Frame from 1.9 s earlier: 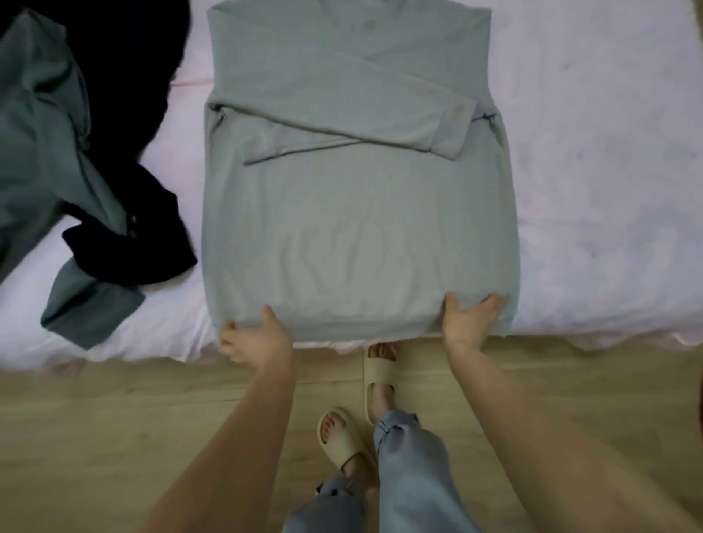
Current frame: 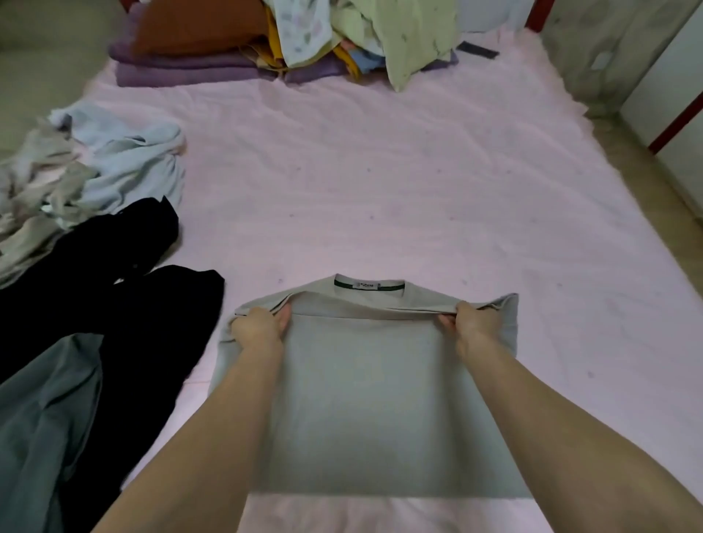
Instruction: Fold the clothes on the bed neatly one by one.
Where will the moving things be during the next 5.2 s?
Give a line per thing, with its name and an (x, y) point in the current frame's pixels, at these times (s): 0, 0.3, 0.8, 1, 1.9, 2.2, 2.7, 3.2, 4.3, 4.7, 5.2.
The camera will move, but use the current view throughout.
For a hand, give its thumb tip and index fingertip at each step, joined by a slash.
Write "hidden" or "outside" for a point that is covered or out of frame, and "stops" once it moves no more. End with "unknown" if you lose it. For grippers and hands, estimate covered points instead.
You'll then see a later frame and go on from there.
light grey-green sweatshirt: (368, 390) (363, 375) (370, 378) (377, 374) (382, 238) (392, 235) (378, 347) (367, 350) (388, 344) (384, 342) (372, 334)
left hand: (250, 293)/(267, 314) (270, 270)/(277, 290) (328, 298)/(316, 270) (329, 287)/(321, 274) (340, 178)/(315, 179) (329, 250)/(322, 248) (301, 421)/(312, 418) (388, 425)/(369, 428) (294, 345)/(287, 335) (276, 365)/(270, 364) (268, 380)/(262, 376)
right hand: (456, 308)/(457, 301) (438, 287)/(440, 284) (415, 298)/(423, 286) (445, 279)/(447, 282) (484, 181)/(483, 184) (514, 267)/(494, 263) (463, 427)/(458, 427) (494, 421)/(495, 416) (384, 362)/(383, 364) (259, 310)/(285, 285) (280, 296)/(279, 283)

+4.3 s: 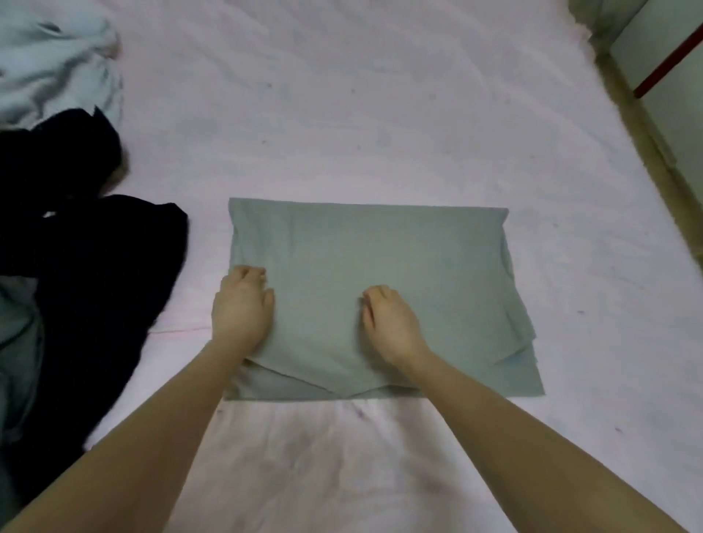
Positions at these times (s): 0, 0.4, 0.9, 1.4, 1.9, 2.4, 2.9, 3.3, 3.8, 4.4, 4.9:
light grey-green sweatshirt: (373, 286) (366, 283) (353, 275) (403, 299) (440, 288) (429, 291) (507, 285) (593, 295) (585, 322) (589, 306) (589, 306)
left hand: (269, 289)/(260, 278) (248, 312)/(241, 312) (241, 329)/(233, 325) (380, 312)/(379, 295) (520, 314)/(502, 275) (512, 338)/(486, 289) (599, 331)/(575, 276) outside/(672, 292) (632, 270)/(618, 257) (583, 252)/(559, 220) (611, 393)/(574, 347)
right hand: (371, 304)/(369, 307) (224, 251)/(254, 223) (248, 236)/(246, 221) (378, 210)/(372, 203) (498, 223)/(490, 217) (479, 231)/(483, 241) (551, 221)/(553, 221) (646, 233)/(641, 239) (640, 259)/(638, 254) (620, 241)/(642, 232) (653, 358)/(674, 342)

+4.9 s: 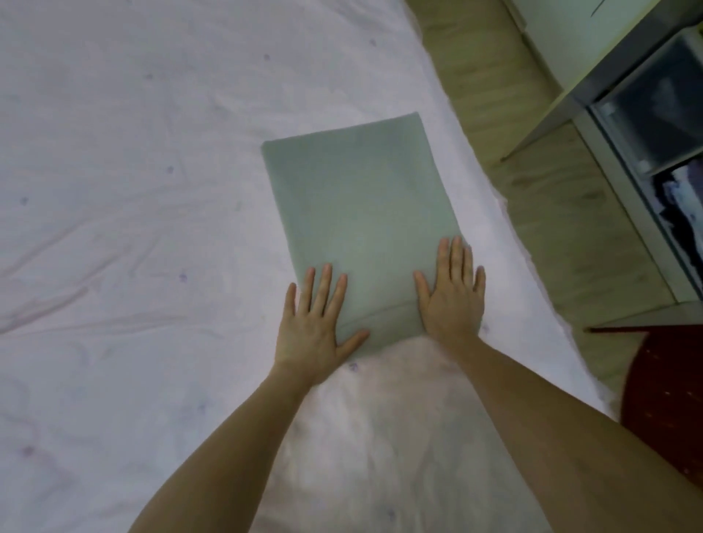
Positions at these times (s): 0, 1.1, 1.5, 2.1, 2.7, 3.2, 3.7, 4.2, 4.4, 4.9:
left hand: (363, 330)/(338, 285) outside outside unknown
right hand: (419, 274)/(446, 248) outside outside unknown

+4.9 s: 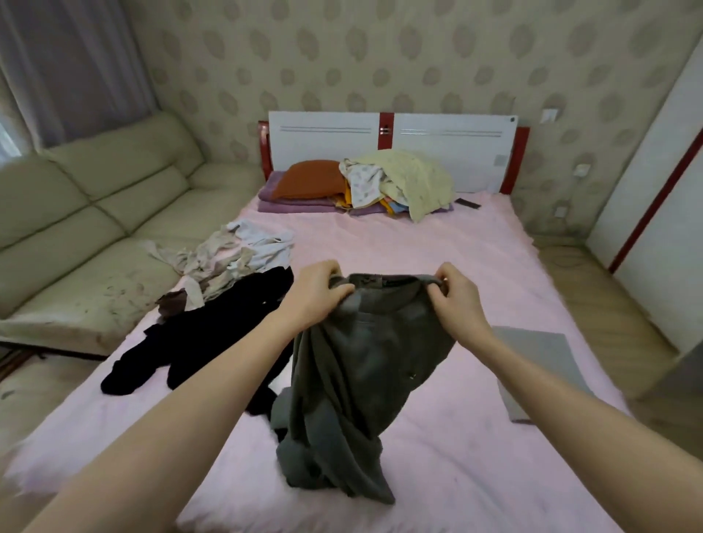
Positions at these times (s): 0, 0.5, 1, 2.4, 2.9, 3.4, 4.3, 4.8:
dark green sweatshirt: (351, 379) outside outside outside outside outside outside outside
left hand: (354, 286)/(337, 287) (395, 349)/(401, 363) (368, 377)/(375, 399) (400, 431)/(366, 455) (403, 405)/(385, 426) (469, 359)/(479, 374) (443, 371)/(446, 383) (437, 393)/(443, 396)
right hand: (431, 282)/(434, 289) (408, 359)/(406, 370) (430, 470)/(447, 493) (463, 444)/(451, 447) (476, 468)/(456, 465) (539, 428)/(541, 427) (539, 434)/(539, 449) (465, 410)/(452, 407)

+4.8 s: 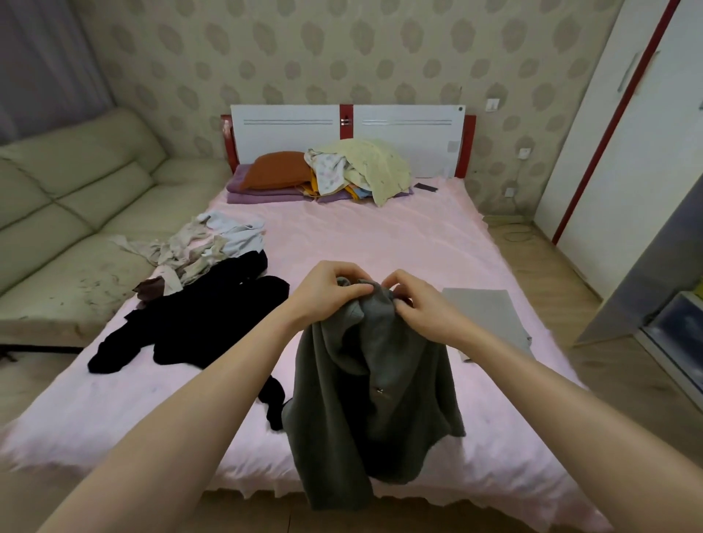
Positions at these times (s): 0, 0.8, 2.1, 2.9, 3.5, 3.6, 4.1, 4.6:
dark green sweatshirt: (368, 390) (346, 400) (461, 447) (463, 474) (379, 422) (373, 421) (355, 415) (351, 418)
left hand: (372, 285)/(376, 287) (323, 311)/(309, 312) (442, 370)/(448, 372) (437, 359)/(424, 364) (357, 335)/(355, 342) (321, 327)/(320, 331) (255, 334)/(274, 328) (291, 335)/(301, 313)
right hand: (394, 299)/(384, 298) (369, 300)/(390, 310) (511, 346)/(493, 343) (467, 362)/(458, 357) (399, 339)/(403, 341) (409, 338)/(416, 341) (407, 340)/(404, 348) (419, 324)/(405, 327)

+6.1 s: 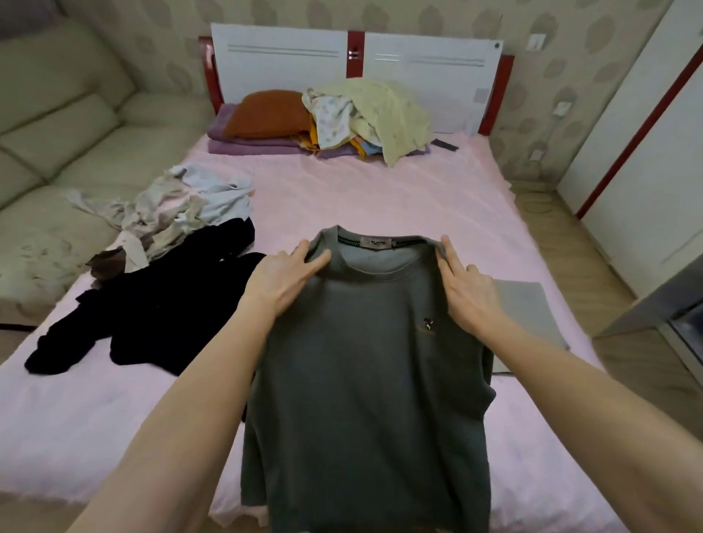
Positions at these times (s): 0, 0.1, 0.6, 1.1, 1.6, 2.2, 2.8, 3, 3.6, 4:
dark green sweatshirt: (368, 385) (357, 351) (349, 309) (356, 308) (361, 311) (369, 312) (387, 317) (390, 319) (400, 305) (388, 324)
left hand: (298, 265)/(323, 243) (296, 266)/(303, 261) (324, 279)/(313, 246) (330, 275)/(320, 246) (385, 278)/(392, 267) (399, 268)/(400, 272) (419, 293)/(406, 269) (419, 294)/(410, 266) (435, 296)/(426, 274) (429, 307)/(419, 284)
right hand: (459, 289)/(441, 246) (441, 271)/(424, 237) (396, 278)/(387, 251) (390, 269)/(383, 251) (398, 279)/(405, 272) (406, 304)/(406, 306) (430, 292)/(436, 298) (440, 307)/(448, 301) (478, 286)/(478, 281) (447, 320)/(453, 315)

